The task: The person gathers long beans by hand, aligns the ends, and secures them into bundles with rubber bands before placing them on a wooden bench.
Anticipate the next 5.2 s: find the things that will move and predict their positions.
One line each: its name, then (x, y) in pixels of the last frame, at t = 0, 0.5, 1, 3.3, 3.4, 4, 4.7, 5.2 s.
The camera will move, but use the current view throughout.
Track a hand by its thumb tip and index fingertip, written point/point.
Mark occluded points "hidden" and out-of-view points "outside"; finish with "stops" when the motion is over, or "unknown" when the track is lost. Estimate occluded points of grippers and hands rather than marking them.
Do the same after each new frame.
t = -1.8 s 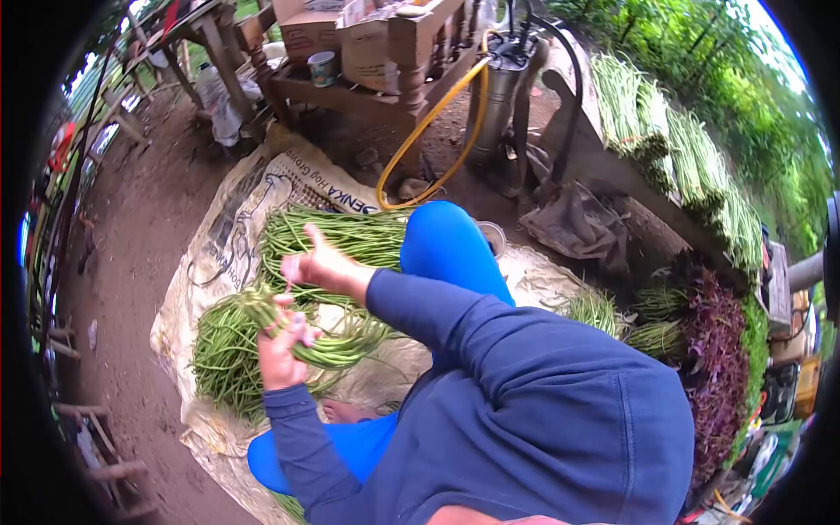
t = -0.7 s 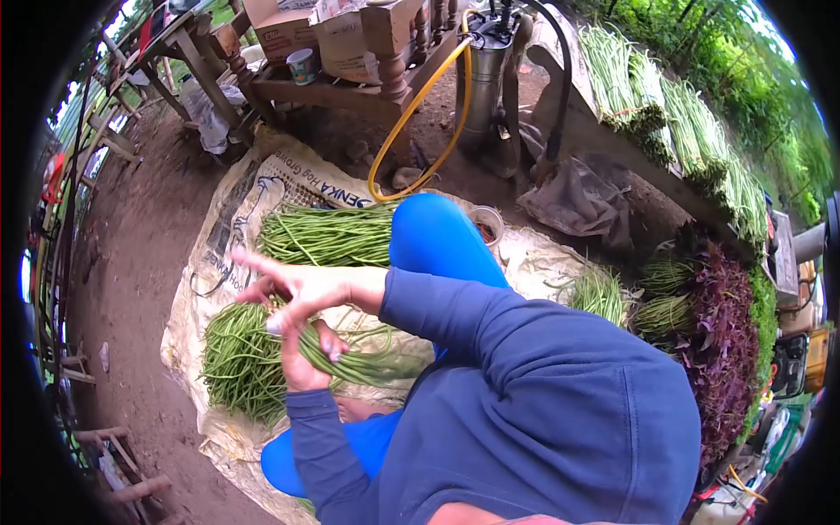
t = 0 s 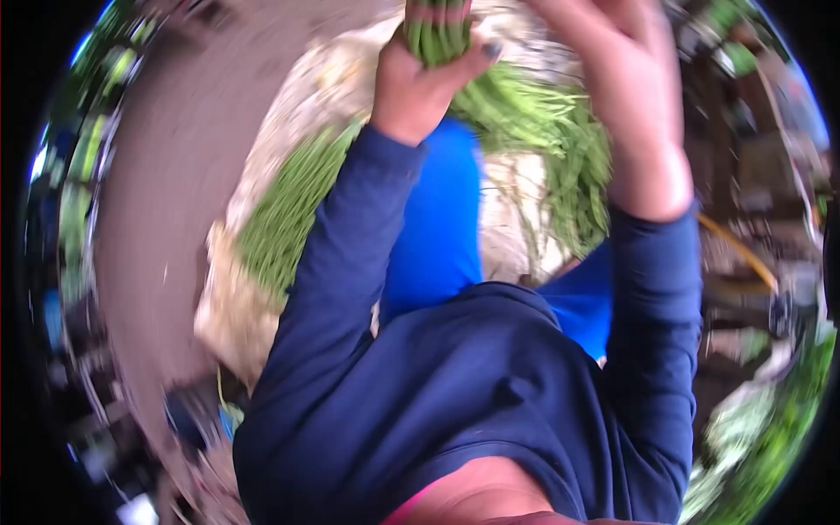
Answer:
bundle of long green beans: (459, 66) (139, 195) hidden hidden hidden hidden hidden hidden
bundle of long green beans: hidden hidden hidden hidden hidden (598, 162) (589, 138) (631, 141)
pink rubber band: (438, 13) (97, 151) hidden hidden hidden hidden hidden hidden
left hand: (484, 52)/(467, 9) (142, 153)/(123, 134) (438, 46)/(434, 22) unknown
right hand: outside (701, 182)/(698, 165) (724, 417)/(725, 417) unknown

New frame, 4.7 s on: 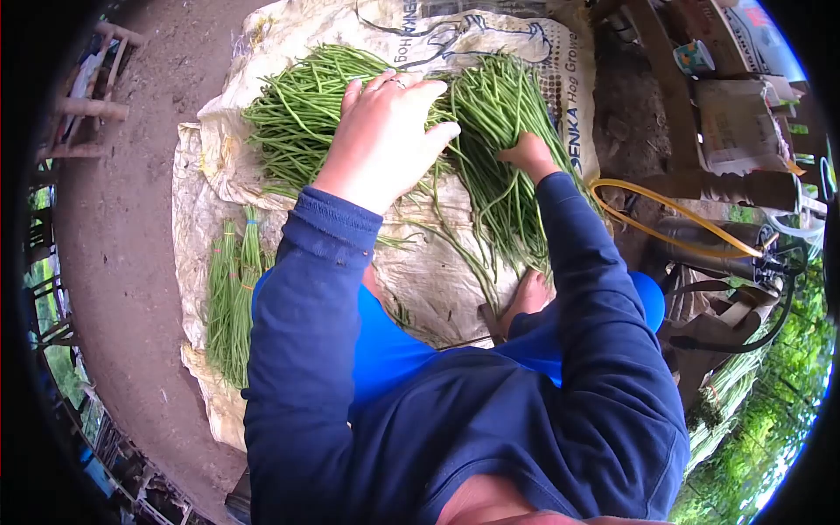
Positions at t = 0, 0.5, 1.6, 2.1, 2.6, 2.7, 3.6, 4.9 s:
bundle of long green beans: (512, 142) (568, 144) (550, 234) (547, 219) (549, 234) (560, 229) (549, 239) (541, 240)
left hand: (448, 125)/(435, 84) (478, 159)/(457, 119) (543, 247)/(555, 230) (510, 163)/(479, 105) (452, 105)/(462, 84) (456, 106)/(464, 88) (541, 139)/(528, 145) (534, 152)/(536, 146)
right hand: (500, 157)/(518, 147) (567, 146)/(573, 131) (547, 192)/(542, 161) (544, 169)/(551, 140) (534, 180)/(539, 159) (550, 177)/(553, 164) (535, 186)/(526, 164) (581, 161)/(559, 147)

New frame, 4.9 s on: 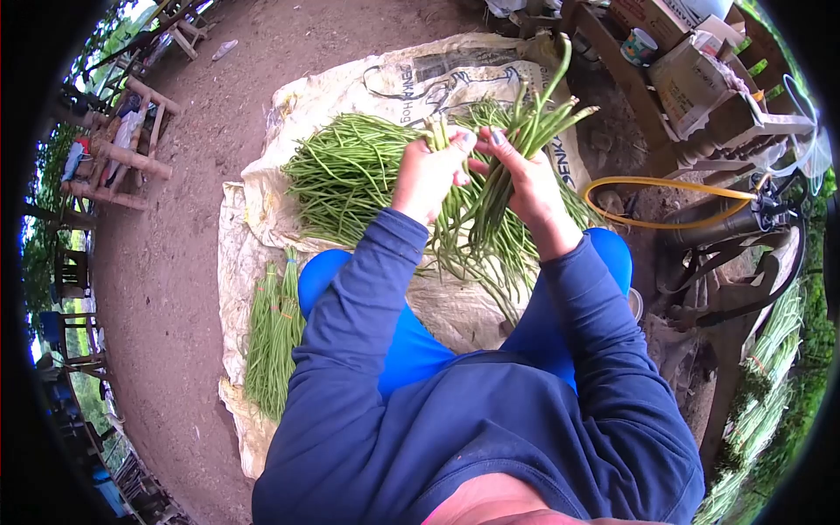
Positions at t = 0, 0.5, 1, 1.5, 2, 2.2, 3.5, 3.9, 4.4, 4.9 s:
bundle of long green beans: (486, 190) (490, 185) (479, 188) (474, 190) (460, 191) (464, 198) (473, 201) (456, 200) stops
left hand: (468, 136)/(473, 135) (458, 117)/(469, 121) (470, 125)/(473, 132) (448, 113)/(461, 111) (408, 105)/(423, 110) (468, 130)/(473, 151) (478, 143)/(479, 147) (473, 140)/(480, 152) (467, 155)/(472, 154) (459, 140)/(480, 157)
right hand: (501, 132)/(492, 133) (506, 135)/(500, 138) (487, 150)/(480, 156) (485, 161)/(484, 174) (477, 170)/(474, 185) (477, 169)/(474, 186) (492, 144)/(484, 164) (477, 159)/(467, 171) (480, 180)/(463, 195) (492, 167)/(472, 199)

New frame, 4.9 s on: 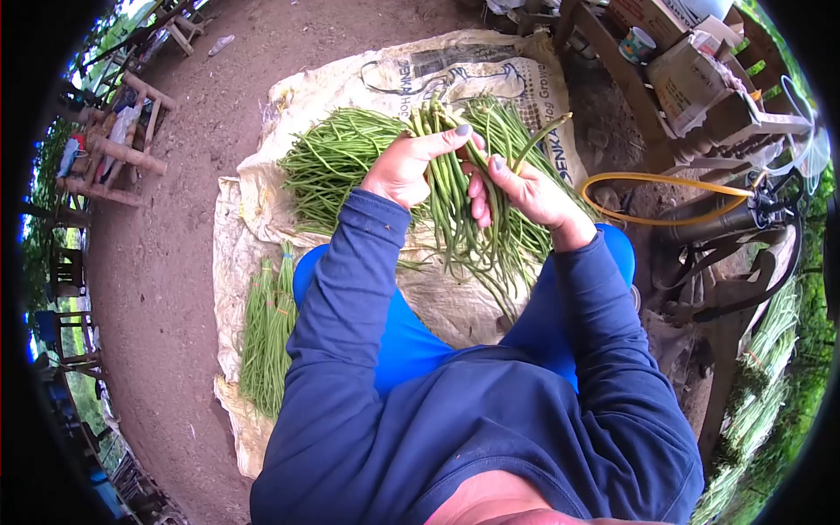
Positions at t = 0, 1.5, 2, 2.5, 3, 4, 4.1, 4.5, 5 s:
bundle of long green beans: (453, 190) (453, 214) (449, 254) (448, 234) (458, 209) (509, 221) (503, 223) (491, 232) (470, 233)
left hand: (463, 130)/(483, 148) (494, 178)/(483, 181) (502, 201)/(496, 175) (494, 202)/(487, 181) (487, 182)/(480, 168) (518, 180)/(506, 187) (514, 177)/(502, 183) (501, 177)/(488, 188) (512, 201)/(496, 210)
right hand: (494, 158)/(474, 190) (535, 63)/(483, 48) (377, 216)/(365, 139) (405, 57)/outside (423, 232)/(426, 164) (592, 301)/(593, 300) (592, 301)/(593, 300) (630, 304)/(631, 299) (653, 235)/(661, 207)

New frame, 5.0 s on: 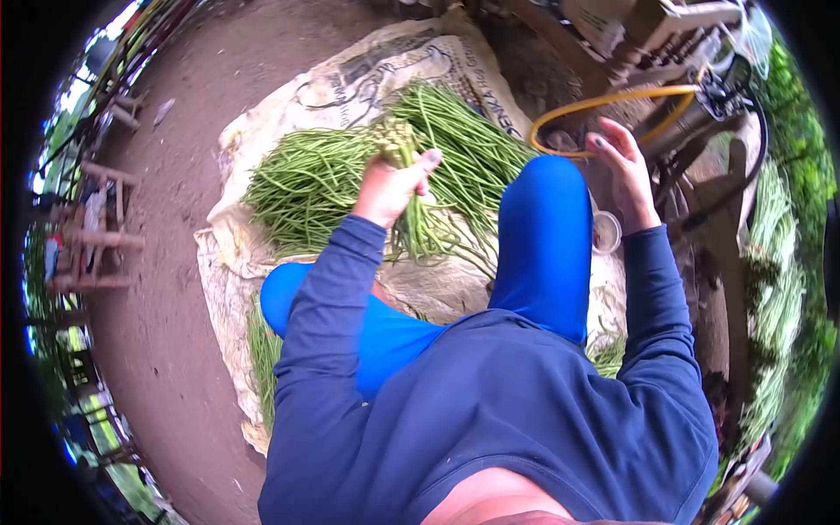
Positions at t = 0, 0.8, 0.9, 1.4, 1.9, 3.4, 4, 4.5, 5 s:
bundle of long green beans: (409, 197) (435, 201) (437, 205) (375, 184) (421, 209) (183, 350) hidden hidden hidden
bundle of long green beans: hidden hidden hidden hidden hidden hidden (483, 150) (463, 135) (468, 110)
left hand: (438, 155)/(428, 169) (434, 207)/(420, 168) (431, 207)/(428, 174) (367, 139)/(367, 128) (440, 214)/(435, 183) (172, 349)/(152, 339) (246, 217)/(213, 189) (353, 146)/(336, 121) (361, 137)/(344, 120)
right hand: (599, 148)/(598, 120) (442, 208)/(399, 148) (429, 219)/(381, 140) (468, 72)/(461, 60) (343, 223)/(267, 185) (284, 97)/(276, 89) (479, 144)/(493, 131) (457, 145)/(471, 124) (466, 118)/(469, 115)

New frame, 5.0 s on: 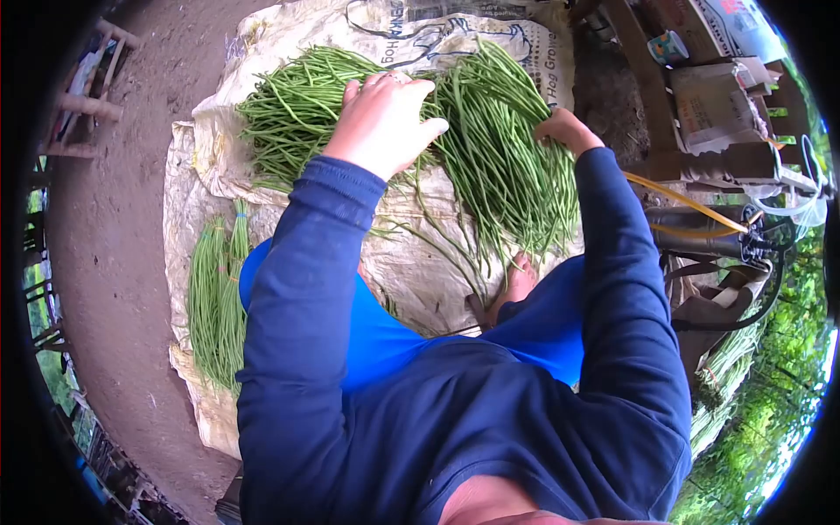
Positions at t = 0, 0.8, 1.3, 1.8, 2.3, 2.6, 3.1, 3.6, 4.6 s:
bundle of long green beans: (541, 125) (489, 166) (512, 180) (527, 152) (517, 164) (507, 179) (503, 179) (508, 185) (499, 186)
left hand: (438, 121)/(423, 83) (509, 127)/(515, 134) (534, 163)/(521, 148) (503, 135)/(496, 127) (435, 52)/(456, 69) (342, 22)/(398, 48) (403, 53)/(426, 58) (483, 95)/(464, 113) (488, 117)/(493, 124)
right hand: (535, 133)/(538, 129) (506, 186)/(521, 155) (530, 107)/(513, 93) (531, 103)/(544, 87) (506, 128)/(517, 102) (495, 143)/(497, 120) (511, 139)/(503, 121) (495, 149)/(492, 134) (491, 155)/(491, 121)

